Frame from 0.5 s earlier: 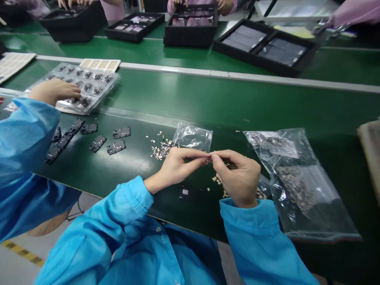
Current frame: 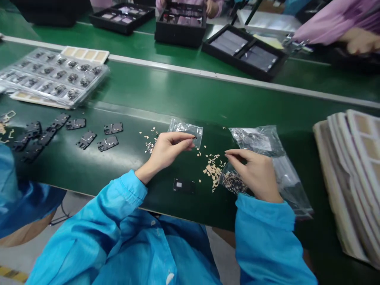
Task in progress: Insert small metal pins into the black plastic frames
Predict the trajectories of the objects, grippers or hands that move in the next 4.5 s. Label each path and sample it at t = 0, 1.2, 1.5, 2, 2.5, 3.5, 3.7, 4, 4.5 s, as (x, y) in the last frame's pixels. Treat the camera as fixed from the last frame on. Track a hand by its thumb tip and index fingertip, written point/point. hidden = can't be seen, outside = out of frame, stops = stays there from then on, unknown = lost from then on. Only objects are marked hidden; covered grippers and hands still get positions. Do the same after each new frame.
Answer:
black plastic frame: (184, 186) (184, 186) (184, 186) (184, 186) (183, 185) (209, 154) (209, 157) stops
small metal pin: (195, 138) (201, 158) (202, 157) (202, 159) (193, 145) (196, 155) (198, 158) (200, 160) hidden
left hand: (192, 141)/(195, 139) (200, 161)/(199, 160) (202, 162)/(200, 160) (202, 159)/(201, 161) (195, 145)/(188, 143) (198, 158)/(193, 156) (200, 161)/(192, 159) (201, 163)/(191, 159) (202, 165)/(192, 153)
right hand: (228, 154)/(223, 154) (204, 157)/(204, 160) (202, 159)/(199, 152) (200, 160)/(198, 163) (187, 191)/(187, 178) (208, 149)/(207, 139) (208, 150)/(207, 143) (206, 151)/(205, 144) (204, 153)/(202, 145)

